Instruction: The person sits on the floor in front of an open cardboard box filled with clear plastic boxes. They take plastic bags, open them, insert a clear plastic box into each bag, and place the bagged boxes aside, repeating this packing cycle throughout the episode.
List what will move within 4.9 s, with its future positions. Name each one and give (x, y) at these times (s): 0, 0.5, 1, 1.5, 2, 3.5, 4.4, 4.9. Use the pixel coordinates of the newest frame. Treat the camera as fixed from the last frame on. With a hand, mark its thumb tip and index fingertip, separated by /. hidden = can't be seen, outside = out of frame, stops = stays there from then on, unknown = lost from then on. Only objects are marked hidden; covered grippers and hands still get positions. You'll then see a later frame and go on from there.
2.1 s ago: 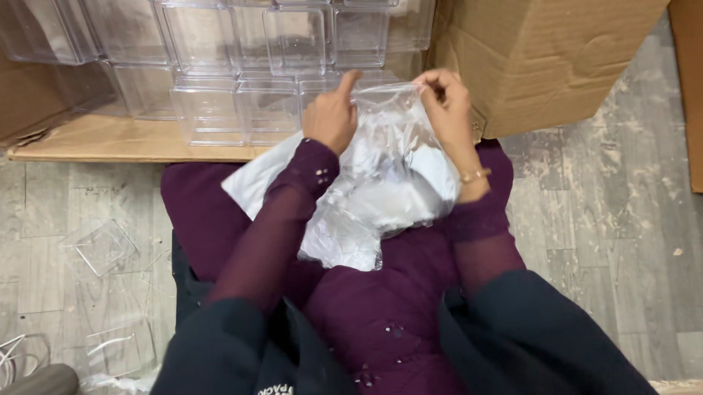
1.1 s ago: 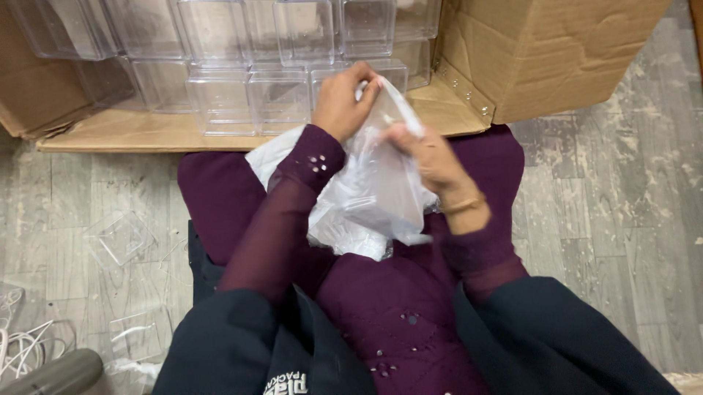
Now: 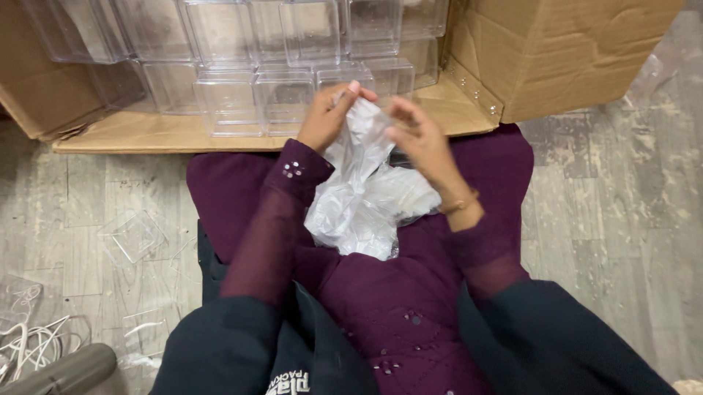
bunch of translucent plastic bags: (351, 165) (352, 180) (338, 188) (337, 187) (340, 202) (309, 138) (285, 191) (310, 175)
thin clear plastic bag: hidden (374, 130) (377, 144) (378, 153) (379, 175) hidden hidden hidden
clear plastic box: (343, 79) (343, 79) (343, 79) (375, 109) (380, 160) hidden hidden hidden
clear plastic box: (282, 102) (282, 102) (282, 102) (282, 102) (282, 102) (282, 102) (282, 102) (324, 112)
left hand: (357, 87)/(372, 101) (373, 105)/(364, 105) (349, 109)/(342, 113) (340, 97)/(341, 91) (356, 90)/(357, 95) (306, 85)/(307, 84) (286, 116)/(280, 122) (294, 103)/(296, 95)
right hand: (395, 129)/(397, 108) (395, 119)/(391, 115) (438, 97)/(433, 106) (415, 91)/(406, 81) (405, 112)/(388, 122) (480, 100)/(492, 77) (374, 98)/(369, 103) (372, 98)/(364, 89)

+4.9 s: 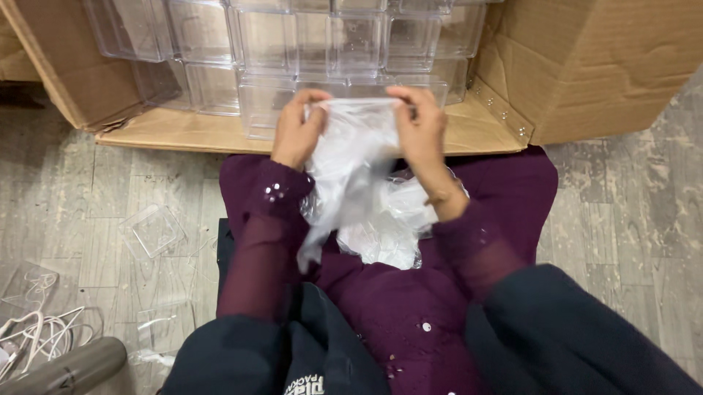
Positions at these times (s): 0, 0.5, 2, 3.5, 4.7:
bunch of translucent plastic bags: (333, 181) (347, 200) (264, 192) (258, 193) (314, 219)
thin clear plastic bag: (360, 143) (388, 191) hidden hidden hidden
thin clear plastic bag: hidden hidden hidden (306, 153) (381, 166)
clear plastic box: (357, 121) (385, 185) hidden hidden hidden
clear plastic box: (266, 105) (266, 105) (266, 105) (280, 110) (348, 151)
left hand: (323, 111)/(325, 103) (366, 114)/(363, 108) (268, 102)/(281, 119) (264, 113)/(249, 106) (302, 150)/(301, 141)
right hand: (400, 110)/(393, 101) (406, 143)/(379, 151) (655, 180)/(646, 169) (325, 93)/(314, 87) (367, 141)/(366, 134)

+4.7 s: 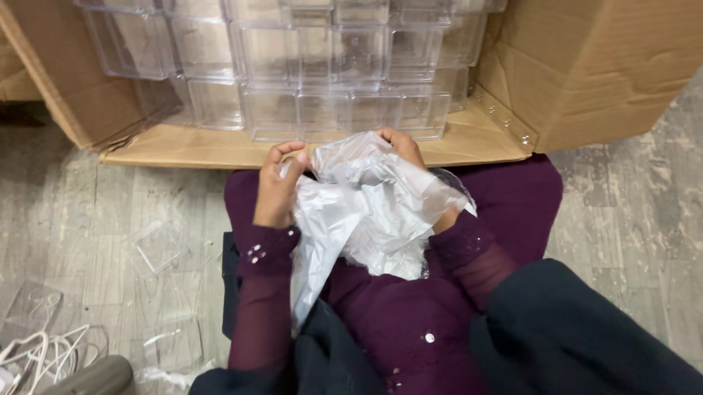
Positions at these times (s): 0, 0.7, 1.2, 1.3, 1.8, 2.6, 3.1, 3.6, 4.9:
bunch of translucent plastic bags: (319, 230) (315, 225) (334, 204) (334, 205) (335, 201) (342, 214) (373, 188) (376, 188) (355, 199)
thin clear plastic bag: (384, 176) (357, 221) (585, 271) (593, 227) hidden hidden hidden hidden hidden
thin clear plastic bag: hidden hidden hidden hidden hidden (374, 164) (416, 126) (420, 131) (602, 221)
clear plastic box: (351, 162) (358, 227) (586, 274) (594, 227) hidden hidden hidden hidden hidden
clear plastic box: (424, 115) (424, 115) (424, 115) (424, 115) (424, 115) (424, 115) (424, 115) (428, 119) (603, 218)
left hand: (305, 162)/(304, 153) (334, 129)/(326, 116) (331, 131)/(338, 128) (331, 132)/(338, 128) (335, 126)/(347, 125) (352, 128)/(353, 141) (403, 103)/(388, 106) (397, 104)/(399, 89) (357, 141)/(347, 103)
right hand: (370, 151)/(369, 144) (358, 178)/(348, 181) (626, 251)/(630, 251) (605, 224)/(621, 228) (558, 139)/(562, 133) (391, 134)/(383, 142) (474, 90)/(469, 93) (460, 98)/(459, 95) (635, 238)/(623, 234)

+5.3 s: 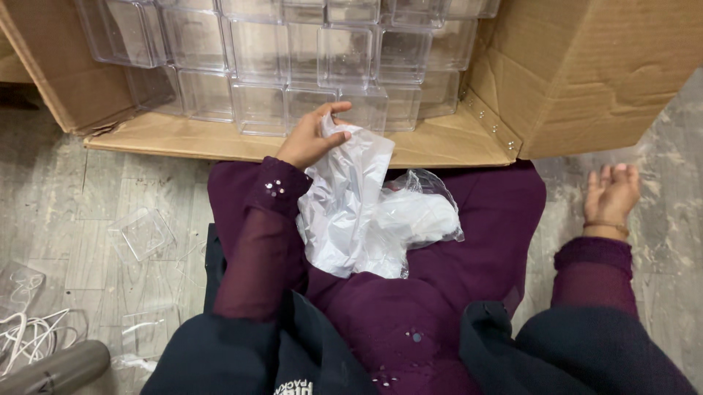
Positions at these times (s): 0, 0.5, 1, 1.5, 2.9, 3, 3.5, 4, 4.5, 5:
bunch of translucent plastic bags: (346, 197) (351, 204) (350, 202) (344, 204) (332, 211) (333, 213) (277, 193) (279, 196) (280, 180) (287, 174)
thin clear plastic bag: hidden hidden hidden (369, 156) (388, 169) (370, 182) (592, 234) hidden hidden hidden
clear plastic box: (364, 110) (364, 110) (364, 110) (364, 110) (376, 142) (365, 188) (589, 232) hidden hidden hidden
clear plastic box: (309, 106) (309, 106) (309, 106) (309, 106) (309, 106) (309, 106) (309, 106) (309, 106) (340, 116) (363, 121)
clear plastic box: (259, 111) (259, 111) (259, 111) (259, 111) (259, 111) (259, 111) (259, 111) (259, 111) (277, 111) (313, 120)
left hand: (347, 136)/(350, 108) (372, 130)/(381, 125) (363, 135)/(367, 128) (340, 107)/(345, 121) (347, 104)/(344, 104) (354, 93)/(349, 94) (266, 108)/(266, 110) (265, 110)/(266, 113) (247, 102)/(249, 95) (250, 104)/(233, 70)
right hand: (623, 154)/(636, 144) (409, 145)/(410, 124) (389, 144)/(389, 141) (404, 119)/(400, 135) (414, 116)/(391, 121) (388, 130)/(361, 134) (629, 251)/(624, 244) (630, 178)/(631, 169) (369, 127)/(377, 101) (380, 115)/(399, 87)

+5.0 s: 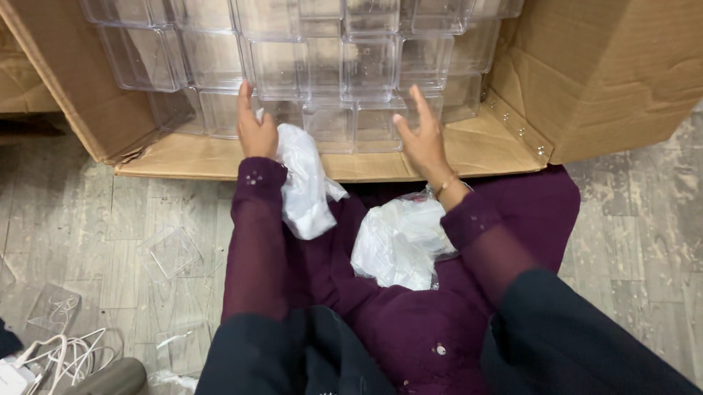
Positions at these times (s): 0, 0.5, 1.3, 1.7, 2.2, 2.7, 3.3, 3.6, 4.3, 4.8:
bunch of translucent plastic bags: (305, 184) (305, 211) (299, 220) (303, 214) (312, 199) (349, 208) (354, 224) (347, 221) (361, 234) (363, 224)
thin clear plastic bag: hidden hidden hidden hidden hidden hidden (383, 185) (394, 182) (432, 149) (427, 198)
clear plastic box: hidden (383, 97) (389, 125) (388, 123) (389, 117) (389, 117) (389, 117) (389, 117) (412, 161) (430, 205)
clear plastic box: hidden (317, 104) (334, 127) stops
left hand: (266, 116)/(248, 85) (276, 128)/(282, 117) (316, 150)/(303, 129) (314, 145)/(301, 118) (322, 110)/(333, 96) (361, 139)/(364, 126) (352, 130)/(354, 141) (361, 123)/(351, 117) (372, 150)/(376, 147) (406, 121)/(402, 119)
right hand: (398, 121)/(415, 91) (409, 122)/(417, 99) (400, 145)/(405, 130) (401, 143)/(411, 115) (437, 101)/(439, 82) (382, 153)/(383, 147) (404, 134)/(395, 147) (427, 109)/(422, 106) (443, 158)/(439, 150) (446, 159)/(426, 165)

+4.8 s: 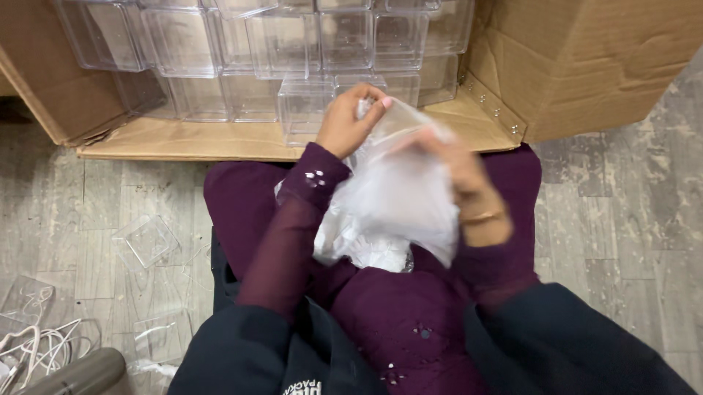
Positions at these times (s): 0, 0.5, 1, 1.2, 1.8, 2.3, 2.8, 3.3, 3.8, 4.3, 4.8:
bunch of translucent plastic bags: (343, 208) (356, 190) (357, 191) (354, 200) (338, 207) (330, 197) (322, 214) (328, 209) (321, 174) (335, 181) (345, 193)
thin clear plastic bag: (406, 181) (589, 189) hidden hidden hidden hidden hidden hidden hidden hidden hidden
thin clear plastic bag: hidden hidden hidden hidden (358, 168) (327, 136) (378, 178) (367, 177) (565, 203) hidden hidden
clear plastic box: (406, 187) (589, 187) hidden hidden hidden hidden hidden hidden hidden hidden hidden
clear plastic box: (305, 108) (305, 108) (305, 108) (305, 108) (305, 108) (311, 103) (364, 147) (362, 190) (566, 201) hidden hidden
left hand: (384, 103)/(380, 102) (360, 112)/(368, 122) (356, 107)/(371, 120) (359, 115)/(370, 118) (321, 116)/(325, 120) (289, 110)/(273, 94) (324, 119)/(329, 119) (353, 103)/(349, 96) (318, 94)/(326, 94) (340, 100)/(351, 111) (361, 117)/(360, 115)
right hand: (424, 141)/(404, 149) (620, 207)/(612, 202) (470, 132)/(466, 122) (380, 134)/(382, 125) (384, 123)/(379, 143) (348, 93)/(330, 77) (396, 120)/(392, 121) (362, 149)/(347, 149) (610, 204)/(613, 212) (524, 137)/(524, 131) (384, 137)/(376, 133)

